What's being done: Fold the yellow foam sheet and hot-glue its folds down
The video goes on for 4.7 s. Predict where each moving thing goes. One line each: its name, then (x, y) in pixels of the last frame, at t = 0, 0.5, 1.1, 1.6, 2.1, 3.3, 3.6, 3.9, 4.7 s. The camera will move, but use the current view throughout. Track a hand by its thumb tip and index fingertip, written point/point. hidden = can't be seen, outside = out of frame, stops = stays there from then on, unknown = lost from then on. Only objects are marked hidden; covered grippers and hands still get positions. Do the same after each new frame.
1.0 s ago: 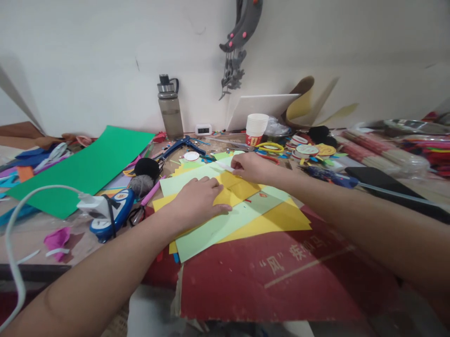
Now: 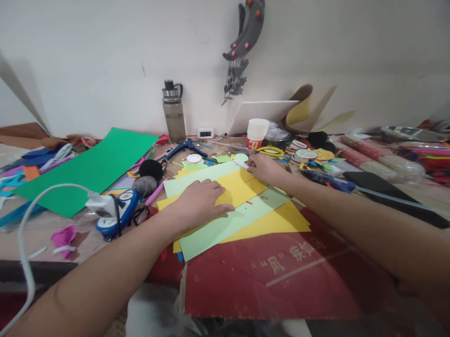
white and red craft knife: (246, 167) (244, 168) (236, 167) (238, 178) (234, 177) (233, 169) (255, 154) (259, 164) (259, 164)
left hand: (236, 207)/(225, 195) (237, 208)/(224, 198) (238, 209)/(224, 197) (228, 196)/(218, 198) (226, 198)/(218, 198) (234, 204)/(223, 197) (226, 194)/(219, 185) (211, 189)/(211, 186) (212, 191)/(213, 186)
right hand: (250, 168)/(248, 167) (246, 172)/(245, 171) (241, 169)/(239, 168) (238, 175)/(236, 178) (241, 175)/(238, 178) (236, 172)/(234, 172) (258, 160)/(255, 157) (229, 181)/(224, 173) (240, 183)/(234, 172)

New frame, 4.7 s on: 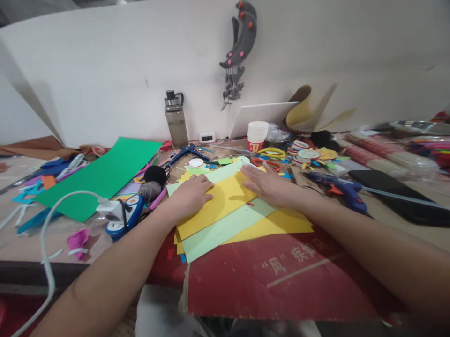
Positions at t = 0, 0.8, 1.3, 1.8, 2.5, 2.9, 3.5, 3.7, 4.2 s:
folded yellow foam sheet: (221, 198) (230, 194) (228, 195) (227, 194) (229, 194) (213, 198) stops
blue hot glue gun with glue stick: (341, 187) (341, 187) (354, 175) (365, 163) (348, 144) (279, 144) (260, 158) (261, 159) (266, 158)
left hand: (213, 195)/(214, 189) (223, 194)/(219, 184) (221, 191)/(217, 186) (221, 193)/(218, 186) (223, 188)/(220, 183) (288, 186)/(280, 184) (277, 184)/(268, 179) (279, 185)/(271, 183) (282, 186)/(280, 186)
right hand: (240, 185)/(234, 175) (241, 168)/(239, 174) unknown

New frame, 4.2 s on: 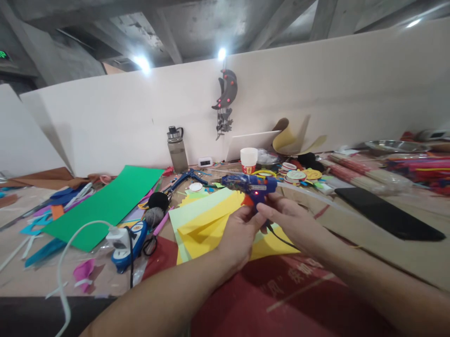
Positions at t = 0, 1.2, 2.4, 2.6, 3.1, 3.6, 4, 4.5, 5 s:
folded yellow foam sheet: (209, 225) (230, 215) (232, 210) (232, 210) (229, 207) (228, 206) (229, 204) (230, 206) (231, 208)
blue hot glue gun with glue stick: (253, 187) (258, 187) (240, 214) (244, 209) (237, 209) (235, 213) (237, 207) (240, 210) (243, 217)
left hand: (271, 210)/(272, 209) (213, 210)/(217, 209) (216, 205)/(217, 206) (215, 205)/(216, 206) (212, 201)/(213, 205) (211, 200)/(212, 203) (211, 199)/(212, 202) (211, 202)/(214, 203) (213, 206)/(218, 207)
right hand: (256, 201)/(257, 202) (257, 198)/(258, 198) (251, 217)/(245, 216) (255, 213)/(248, 211) (249, 210)/(241, 207) (245, 210)/(238, 208) (247, 207)/(240, 205) (249, 211)/(244, 209) (254, 216)/(248, 214)

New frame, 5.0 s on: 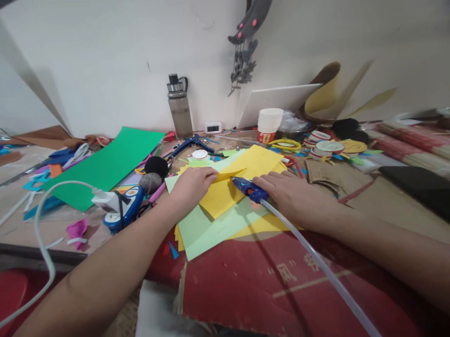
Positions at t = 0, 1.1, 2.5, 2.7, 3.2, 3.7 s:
blue hot glue gun with glue stick: (250, 190) hidden (236, 190) (240, 181) (240, 179) (245, 189)
left hand: (215, 175)/(221, 177) (211, 181)/(213, 183) (209, 175)/(211, 179) (208, 174)/(210, 176) stops

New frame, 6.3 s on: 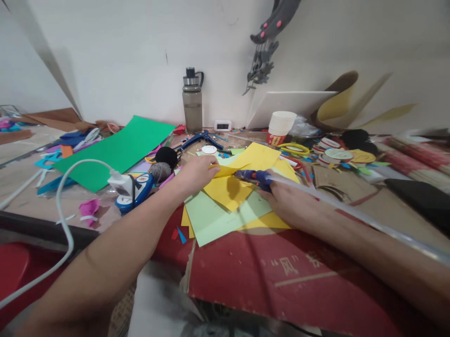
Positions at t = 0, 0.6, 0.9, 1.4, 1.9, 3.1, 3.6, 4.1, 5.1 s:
folded yellow foam sheet: (240, 173) (240, 173) (241, 170) (240, 169) (239, 170) (239, 174) (241, 173) (251, 149) (241, 174)
blue hot glue gun with glue stick: (257, 178) (246, 178) (237, 186) (235, 186) (237, 183) (255, 176) (254, 184) hidden (259, 180)
left hand: (218, 167)/(217, 170) (215, 166)/(216, 168) (214, 165)/(215, 167) (214, 164)/(214, 168) (213, 164)/(212, 167) (217, 170)/(213, 171) (230, 171)/(224, 168) (309, 183)/(306, 189) (211, 177)/(210, 179)
right hand: (258, 187)/(258, 188) (252, 184)/(252, 187) (244, 191)/(244, 193) (241, 191)/(244, 192) (242, 189)/(245, 189) (257, 184)/(260, 187) (258, 191)/(259, 191) unknown

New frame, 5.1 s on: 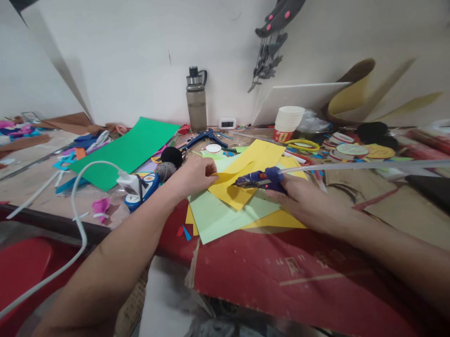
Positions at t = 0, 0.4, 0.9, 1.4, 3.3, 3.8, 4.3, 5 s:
folded yellow foam sheet: (245, 172) (244, 172) (244, 173) (246, 173) (246, 172) (243, 178) (239, 184) (236, 187)
blue hot glue gun with glue stick: (264, 179) (257, 176) (257, 181) (270, 175) hidden (390, 195) stops
left hand: (215, 176)/(214, 178) (216, 173)/(214, 177) (219, 177)/(219, 176) (220, 179)/(225, 176) (219, 180)/(226, 178) (215, 186)/(225, 179) (217, 196)/(229, 185) (210, 199)/(221, 193)
right hand: (263, 186)/(264, 189) (258, 183)/(259, 186) (257, 187)/(260, 189) (267, 184)/(273, 189) (323, 183)/(314, 185) (248, 166)/(238, 161) (246, 183)/(234, 169) (243, 196)/(231, 175)

